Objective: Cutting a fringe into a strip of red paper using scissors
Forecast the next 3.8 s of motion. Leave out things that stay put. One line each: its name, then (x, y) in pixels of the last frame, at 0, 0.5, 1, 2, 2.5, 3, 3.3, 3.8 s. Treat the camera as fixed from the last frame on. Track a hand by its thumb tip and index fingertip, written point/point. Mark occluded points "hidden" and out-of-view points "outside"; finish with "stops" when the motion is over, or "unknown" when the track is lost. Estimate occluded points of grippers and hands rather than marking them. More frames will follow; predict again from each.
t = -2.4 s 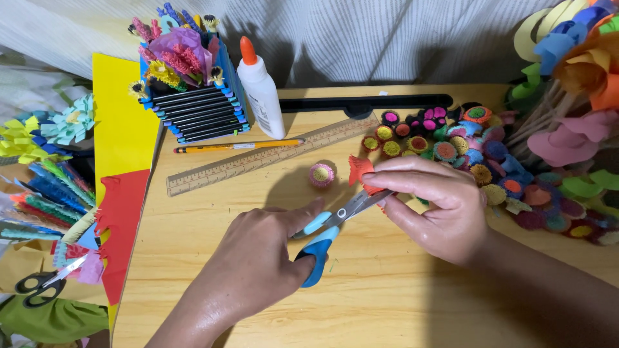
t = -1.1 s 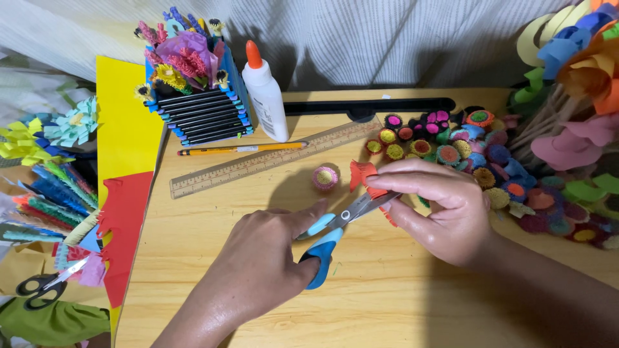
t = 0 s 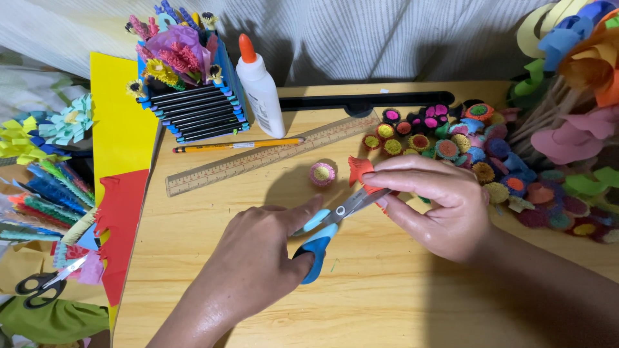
blue-handled scissors: (333, 218) (333, 219) (334, 219) (334, 218) (334, 217) (334, 217) (333, 217) (302, 225)
red fringed paper strip: (368, 179) (368, 179) (367, 180) (369, 180) (369, 180) (370, 180) (370, 180) (380, 172)
left hand: (306, 257)/(324, 194) (305, 254)/(328, 196) (306, 255)/(328, 197) (305, 252)/(324, 197) (301, 250)/(324, 197) (299, 251)/(325, 197) (303, 250)/(324, 199) (271, 267)/(289, 207)
right hand: (379, 191)/(365, 178) (381, 192)/(365, 179) (381, 191)/(364, 179) (382, 192)/(367, 177) (381, 192)/(367, 177) (380, 192)/(368, 177) (380, 192)/(367, 177) (388, 180)/(376, 162)

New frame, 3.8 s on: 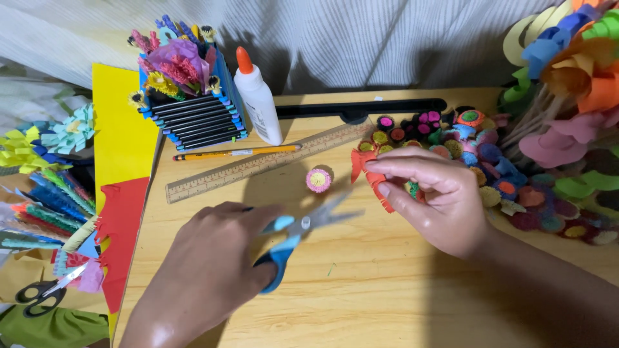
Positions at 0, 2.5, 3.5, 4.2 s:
blue-handled scissors: (298, 228) (313, 250) (320, 251) (310, 251)
red fringed paper strip: (372, 176) (347, 188) (359, 178) (371, 170)
left hand: (268, 269)/(286, 211) outside/(441, 339) (313, 267)/(307, 243) (278, 271)/(286, 263)
right hand: (381, 184)/(369, 167) (349, 199)/(340, 169) (361, 194)/(353, 158) (371, 183)/(368, 151)

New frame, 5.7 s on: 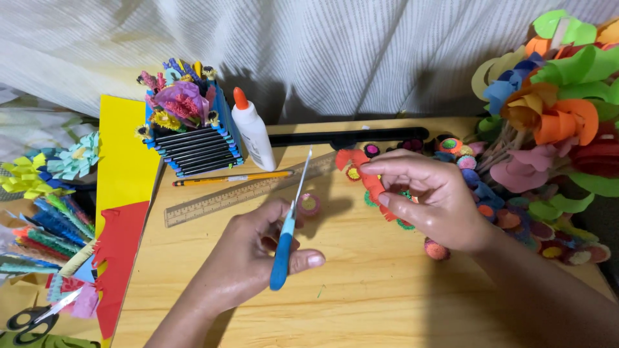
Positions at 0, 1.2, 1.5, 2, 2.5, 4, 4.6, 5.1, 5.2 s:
blue-handled scissors: (289, 222) (313, 248) (316, 252) (314, 249) (307, 242) (309, 246) (309, 244) (313, 247) (313, 247)
red fringed paper strip: (371, 181) (359, 190) (351, 193) (353, 208) (355, 195) (358, 194) (346, 189) (341, 191) (341, 192)
left hand: (321, 260)/(317, 214) (312, 288)/(308, 261) (314, 291)/(314, 261) (312, 286)/(309, 252) (303, 280)/(305, 237) (307, 284)/(301, 251) (308, 281)/(306, 244) stops
right hand: (378, 197)/(365, 171) (372, 212)/(356, 183) (374, 215)/(349, 190) (363, 215)/(348, 201) (366, 209)/(351, 186) (368, 206)/(354, 182) (363, 211)/(346, 193) (368, 217)/(342, 200) (369, 218)/(341, 200)

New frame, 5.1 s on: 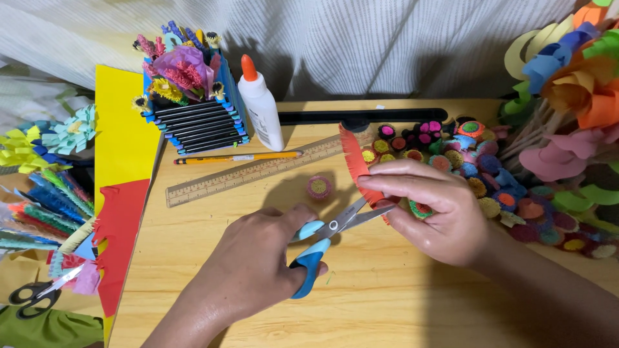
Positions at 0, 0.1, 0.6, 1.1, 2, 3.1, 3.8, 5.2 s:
blue-handled scissors: (326, 232) (326, 232) (326, 232) (325, 232) (329, 231) (329, 232) (304, 239) (316, 257)
red fringed paper strip: (360, 174) (359, 174) (357, 176) (356, 179) (355, 183) (356, 188) (365, 183) (350, 216)
left hand: (324, 272)/(320, 230) (324, 271)/(322, 226) (323, 272)/(319, 225) (321, 267)/(321, 231) (327, 271)/(331, 207) (329, 273)/(331, 205) (269, 257)/(296, 211) (386, 275)/(378, 240)
right hand: (388, 203)/(362, 183) (388, 203)/(360, 184) (384, 205)/(359, 189) (379, 208)/(359, 194) (382, 204)/(359, 196) (379, 207)/(358, 194) (383, 199)/(366, 189) (341, 266)/(343, 212)

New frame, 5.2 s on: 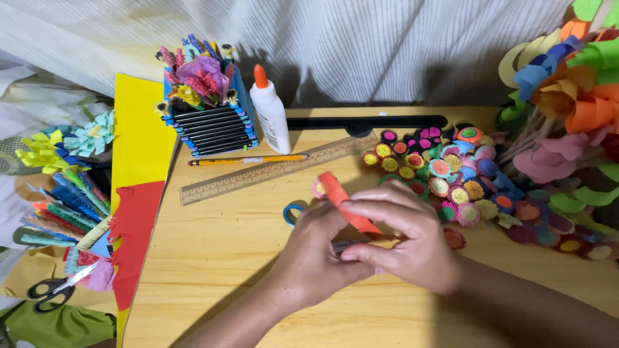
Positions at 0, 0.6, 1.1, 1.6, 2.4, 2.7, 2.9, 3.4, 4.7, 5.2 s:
red fringed paper strip: (350, 210) (336, 194) (335, 224) (312, 210) (304, 200) (330, 213) (338, 214) (340, 221) (344, 222) (344, 215)
magenta paper flower with green center: hidden hidden (341, 239) (334, 227) (385, 200) hidden hidden hidden hidden hidden
left hand: (383, 264)/(376, 232) (362, 223)/(363, 206) (344, 226)/(347, 223) (323, 204)/(324, 206) (312, 206)/(314, 204) (320, 217)/(325, 215) (330, 220)/(335, 214) (341, 226)/(341, 224) (338, 216)/(340, 225) (338, 219)/(340, 216)
right hand: (342, 255)/(343, 206) (372, 262)/(338, 192) (346, 256)/(341, 214) (343, 241)/(324, 225) (382, 223)/(365, 182) (360, 220)/(349, 211) (363, 212)/(353, 211) (356, 222)/(349, 217) (352, 226)/(347, 224) (358, 219)/(350, 213)

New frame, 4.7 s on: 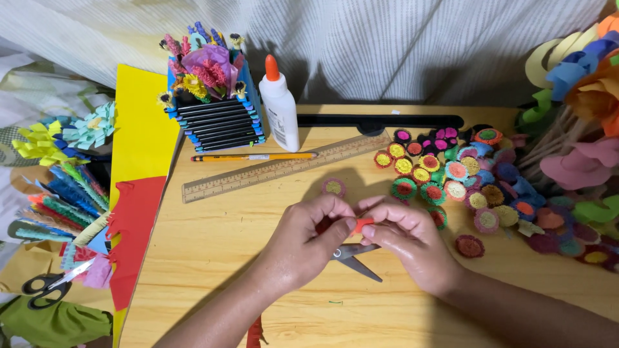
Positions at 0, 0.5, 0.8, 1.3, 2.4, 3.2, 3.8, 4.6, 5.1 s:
red fringed paper strip: (358, 226) (358, 219) (340, 213) (352, 222) (362, 230) (366, 223) (367, 226) (370, 228) (373, 225)
left hand: (352, 221)/(354, 230) (353, 224)/(354, 221) (341, 223)/(341, 207) (343, 228)/(344, 193) (355, 231)/(351, 195) stops
right hand: (366, 231)/(359, 229) (373, 224)/(364, 217) (379, 217)/(367, 211) (378, 221)/(369, 212) (372, 235)/(361, 221) (380, 220)/(368, 222) (378, 229)/(368, 225) (372, 238)/(364, 223) (376, 234)/(363, 223)

